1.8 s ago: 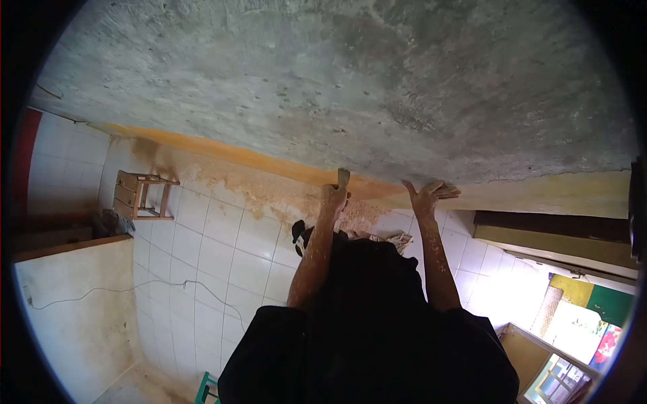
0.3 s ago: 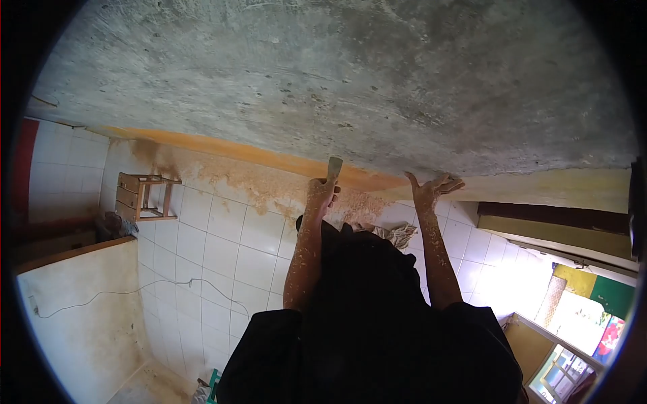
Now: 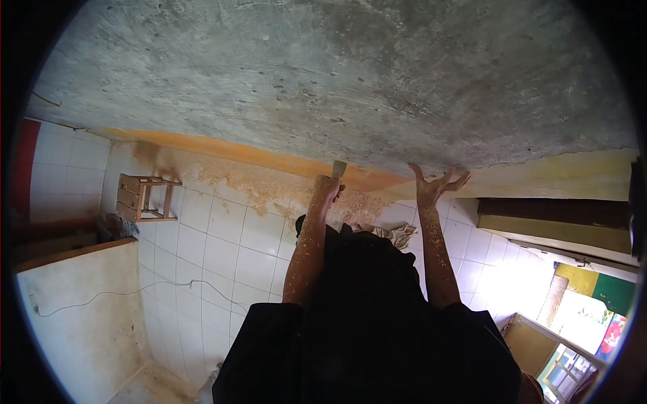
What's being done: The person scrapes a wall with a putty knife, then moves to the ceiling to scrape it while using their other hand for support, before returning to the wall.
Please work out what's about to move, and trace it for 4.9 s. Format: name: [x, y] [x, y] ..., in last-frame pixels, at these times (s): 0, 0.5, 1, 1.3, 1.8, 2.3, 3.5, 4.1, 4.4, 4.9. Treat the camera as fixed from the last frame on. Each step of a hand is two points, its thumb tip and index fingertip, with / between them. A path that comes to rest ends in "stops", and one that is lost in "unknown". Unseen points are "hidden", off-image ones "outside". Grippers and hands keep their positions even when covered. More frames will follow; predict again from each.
metal putty knife: [338, 173] [359, 180] [360, 178] [358, 177] [352, 174] [351, 175] [374, 180] [381, 182] stops
left hand: [340, 170]/[341, 184] [364, 180]/[364, 191] [364, 178]/[364, 189] [361, 177]/[361, 187] [354, 173]/[355, 185] [354, 174]/[355, 185] [375, 179]/[375, 191] [384, 181]/[385, 193] [384, 183]/[385, 195] [387, 183]/[389, 197]
right hand: [412, 166]/[455, 168] [409, 167]/[449, 166] [408, 169]/[446, 167] [409, 168]/[447, 165] [412, 168]/[450, 166] [407, 171]/[446, 164] [407, 171]/[447, 163] [414, 171]/[437, 161] [416, 177]/[437, 163] [417, 181]/[435, 164]

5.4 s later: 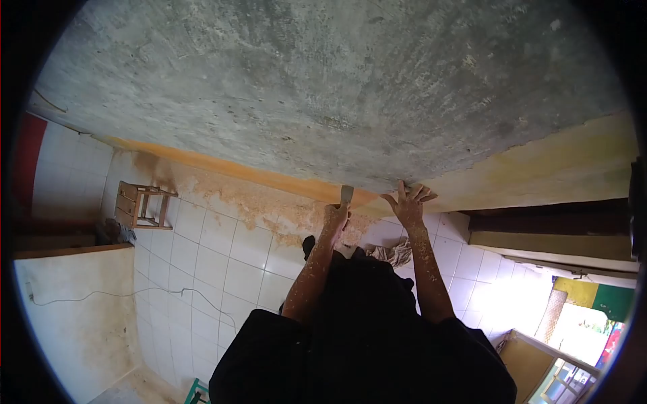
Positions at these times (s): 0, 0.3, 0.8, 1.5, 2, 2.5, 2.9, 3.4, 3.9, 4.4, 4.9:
metal putty knife: [346, 198] [343, 197] [339, 196] [341, 196] [328, 193] [323, 191] [312, 188] [297, 183] [275, 175] [230, 157] [148, 129]
left hand: [347, 196]/[349, 208] [344, 198]/[346, 209] [342, 196]/[344, 207] [342, 199]/[343, 210] [331, 193]/[332, 204] [326, 189]/[327, 202] [315, 189]/[316, 202] [298, 183]/[300, 196] [276, 172]/[281, 187] [233, 160]/[240, 166] [153, 139]/[145, 132]
right hand: [383, 194]/[398, 176] [382, 194]/[398, 178] [382, 195]/[399, 178] [381, 198]/[399, 180] [380, 195]/[404, 178] [380, 194]/[406, 178] [381, 194]/[409, 180] [380, 194]/[417, 183] [357, 182]/[394, 178] [304, 168]/[332, 155] [203, 145]/[210, 128]

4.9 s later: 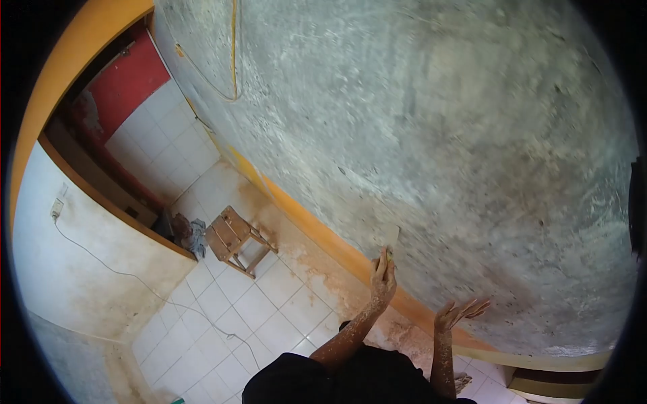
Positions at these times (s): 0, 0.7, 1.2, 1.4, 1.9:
metal putty knife: [388, 242] [350, 183] [302, 150] [296, 166] [283, 157]
left hand: [391, 257]/[382, 242] [350, 202]/[343, 185] [299, 168]/[295, 153] [293, 174]/[291, 160] [280, 165]/[277, 152]
right hand: [456, 303]/[481, 301] [406, 256]/[425, 246] [344, 209]/[359, 198] [323, 188]/[337, 178] [311, 173]/[326, 167]

